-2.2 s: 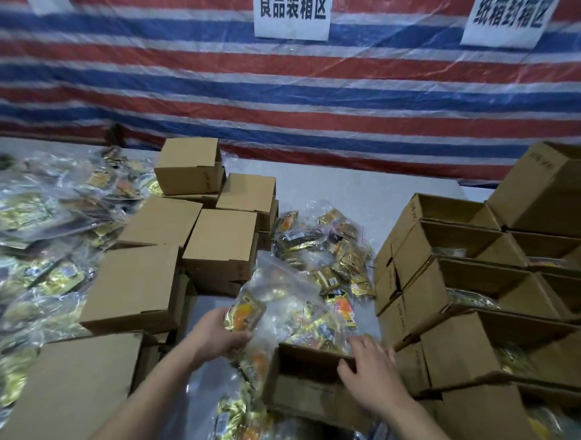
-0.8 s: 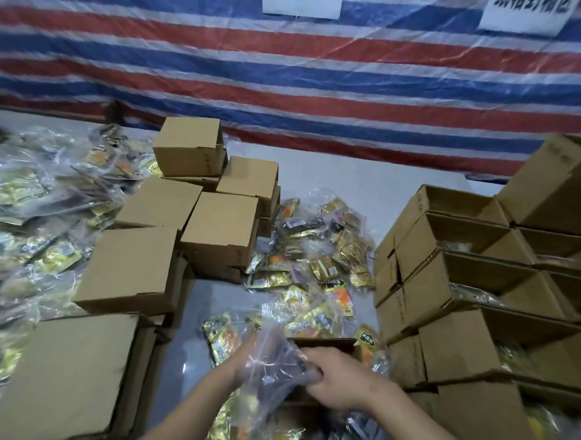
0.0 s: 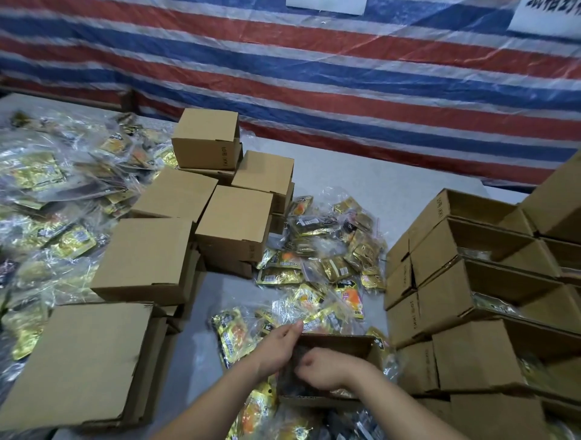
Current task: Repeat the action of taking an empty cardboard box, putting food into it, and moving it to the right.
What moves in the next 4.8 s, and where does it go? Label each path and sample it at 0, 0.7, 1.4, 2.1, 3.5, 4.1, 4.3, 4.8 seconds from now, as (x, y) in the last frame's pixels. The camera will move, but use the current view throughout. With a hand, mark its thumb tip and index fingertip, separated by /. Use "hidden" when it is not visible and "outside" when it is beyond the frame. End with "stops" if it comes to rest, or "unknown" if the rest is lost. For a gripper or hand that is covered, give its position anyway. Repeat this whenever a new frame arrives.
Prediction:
small cardboard box: (329, 367) (327, 381) (327, 381) (327, 381) (329, 376) (322, 374) (324, 374) (353, 289)
clear bag of gold snack packets: (304, 381) (306, 385) (321, 384) (321, 384) hidden hidden hidden hidden
clear bag of gold snack packets: (234, 334) (234, 334) (235, 329) (359, 265) (310, 380) (308, 383) (326, 378) (383, 303)
left hand: (301, 318)/(306, 333) (278, 308)/(286, 321) (257, 333)/(216, 327) (376, 277)/(370, 272) (302, 335)/(306, 347) (303, 336)/(307, 341) (301, 330)/(305, 337) (362, 238)/(361, 238)
right hand: (297, 371)/(297, 382) (312, 365)/(310, 377) (330, 358)/(324, 368) (358, 250)/(325, 255) (315, 396)/(314, 375) (317, 365)/(325, 377) (353, 338)/(354, 323) (445, 265)/(447, 265)

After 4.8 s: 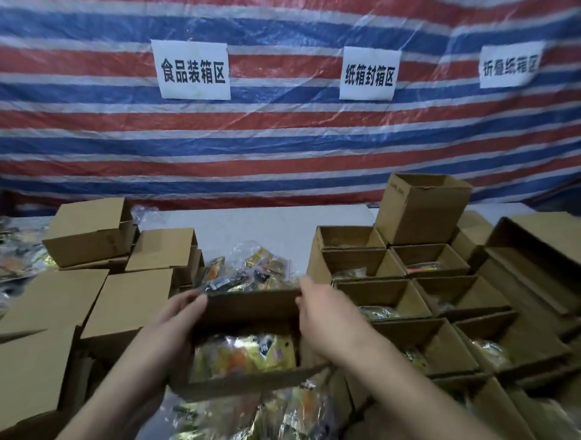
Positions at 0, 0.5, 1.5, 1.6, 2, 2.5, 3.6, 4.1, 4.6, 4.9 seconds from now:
small cardboard box: (250, 343) (432, 214) (439, 240) (439, 240) (417, 235) stops
clear bag of gold snack packets: (245, 354) (435, 204) hidden hidden hidden hidden hidden hidden hidden hidden
small cardboard box: (127, 310) (127, 310) (127, 310) (127, 310) (127, 310) (127, 310) (133, 309) (232, 348) outside outside
left hand: (210, 302)/(217, 301) (400, 169)/(407, 169) (429, 197)/(434, 208) (434, 191)/(436, 206) (353, 188)/(347, 192) (175, 308)/(189, 315) (148, 316)/(139, 294) (190, 317)/(201, 312) (218, 415)/(225, 417) (177, 409)/(183, 415)
right hand: (298, 299)/(297, 299) (467, 175)/(482, 162) (463, 196)/(466, 202) (466, 193)/(469, 198) (393, 160)/(392, 172) (229, 277)/(226, 291) (232, 329)/(229, 338) (251, 307)/(255, 287) (277, 401)/(278, 406) (281, 407)/(283, 413)

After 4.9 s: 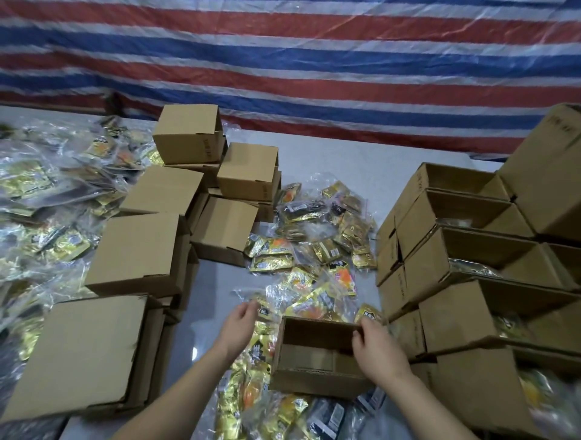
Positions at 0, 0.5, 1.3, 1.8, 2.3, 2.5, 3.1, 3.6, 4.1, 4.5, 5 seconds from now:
small cardboard box: (322, 357) (318, 357) (325, 359) (325, 359) (325, 359) (325, 359) (318, 366) (310, 361) (312, 363) (318, 355) (326, 358)
clear bag of gold snack packets: (241, 395) (232, 407) (271, 257) (365, 252) (407, 260) (399, 261) (301, 340) (297, 363) (296, 365) (302, 364) (322, 350)
left hand: (260, 301)/(263, 308) (250, 389)/(222, 370) (271, 233)/(267, 234) (313, 195)/(329, 212) (306, 237)/(312, 248) (295, 302)/(292, 296) (290, 310)/(290, 307) (291, 316)/(291, 333) (292, 317)/(296, 331) (292, 318)/(295, 328) (294, 319)/(296, 335)
right hand: (353, 328)/(355, 333) (342, 331)/(343, 316) (316, 257)/(313, 251) (345, 243)/(320, 236) (371, 258)/(356, 243) (363, 273)/(360, 260) (319, 357)/(288, 335) (307, 375)/(300, 356) (296, 356)/(311, 360) (297, 361)/(305, 346) (314, 302)/(318, 313)

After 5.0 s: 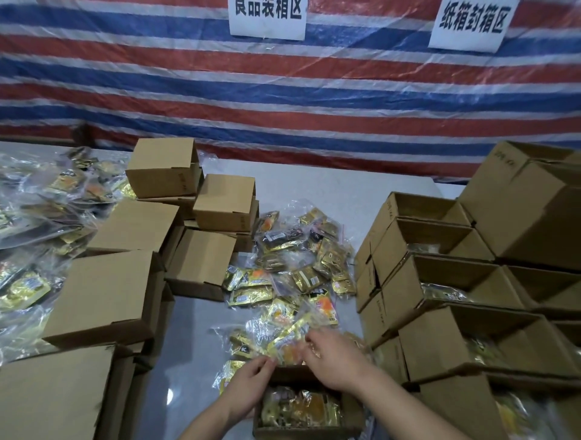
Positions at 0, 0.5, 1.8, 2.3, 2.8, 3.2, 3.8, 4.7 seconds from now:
small cardboard box: (309, 404) (316, 380) (316, 380) (316, 380) (316, 380) (316, 380) (316, 380) (299, 414)
clear bag of gold snack packets: (290, 340) (292, 335) (302, 298) (301, 301) (305, 290) (320, 265) (364, 266) (294, 392)
left hand: (275, 357)/(278, 375) (283, 304)/(274, 294) (300, 283)/(291, 291) (307, 271)/(293, 274) (300, 251)/(297, 250) (321, 224)/(316, 226) (273, 265)/(284, 271) (270, 358)/(278, 368)
right hand: (295, 339)/(300, 349) (306, 337)/(311, 355) (325, 299)/(327, 298) (312, 290)/(326, 288) (332, 267)/(329, 268) (334, 242)/(311, 241) (394, 234)/(355, 228) (297, 425)/(278, 374)

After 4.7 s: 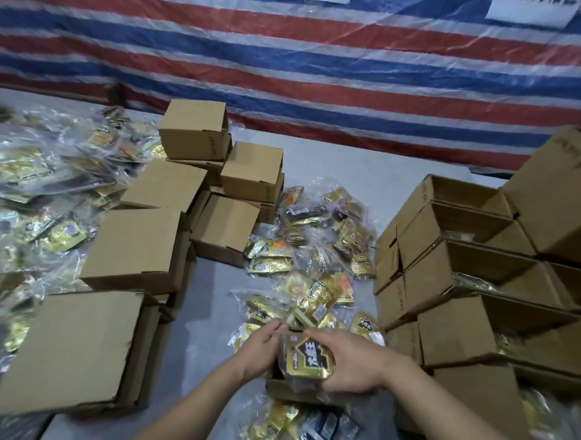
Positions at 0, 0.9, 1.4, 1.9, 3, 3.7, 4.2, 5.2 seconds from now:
small cardboard box: (313, 377) (316, 367) (317, 369) (318, 368) (314, 368) (304, 336) (495, 194) (570, 262)
clear bag of gold snack packets: (310, 357) (302, 357) (302, 372) (298, 363) (298, 361) (316, 341) outside outside
left hand: (287, 324)/(294, 333) (282, 323)/(294, 329) (283, 325)/(292, 336) (285, 322)/(296, 333) (288, 320)/(296, 329) (294, 294)/(297, 304) outside/(580, 86) outside
right hand: (312, 386)/(295, 339) (310, 374)/(290, 335) (313, 370)/(313, 369) (310, 363)/(319, 373) (307, 358)/(314, 375) (351, 326)/(349, 315) outside outside

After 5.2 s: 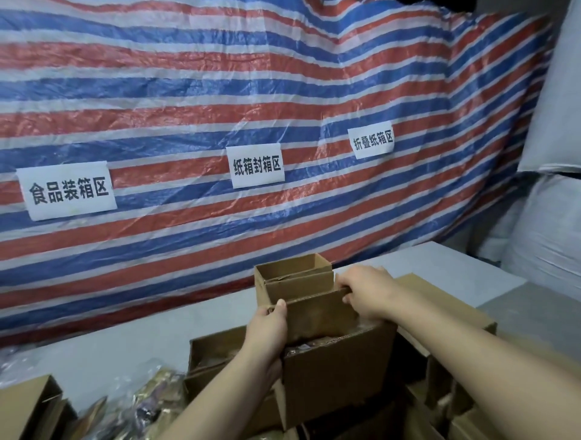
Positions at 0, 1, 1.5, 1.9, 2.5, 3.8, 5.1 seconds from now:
small cardboard box: (334, 356) (345, 365) (350, 358) stops
left hand: (281, 301)/(289, 309) (286, 308)/(261, 321) (68, 360)/(78, 356) outside outside outside outside
right hand: (341, 295)/(334, 292) (344, 300)/(337, 299) (164, 298)/(167, 311) outside outside/(15, 409) outside outside

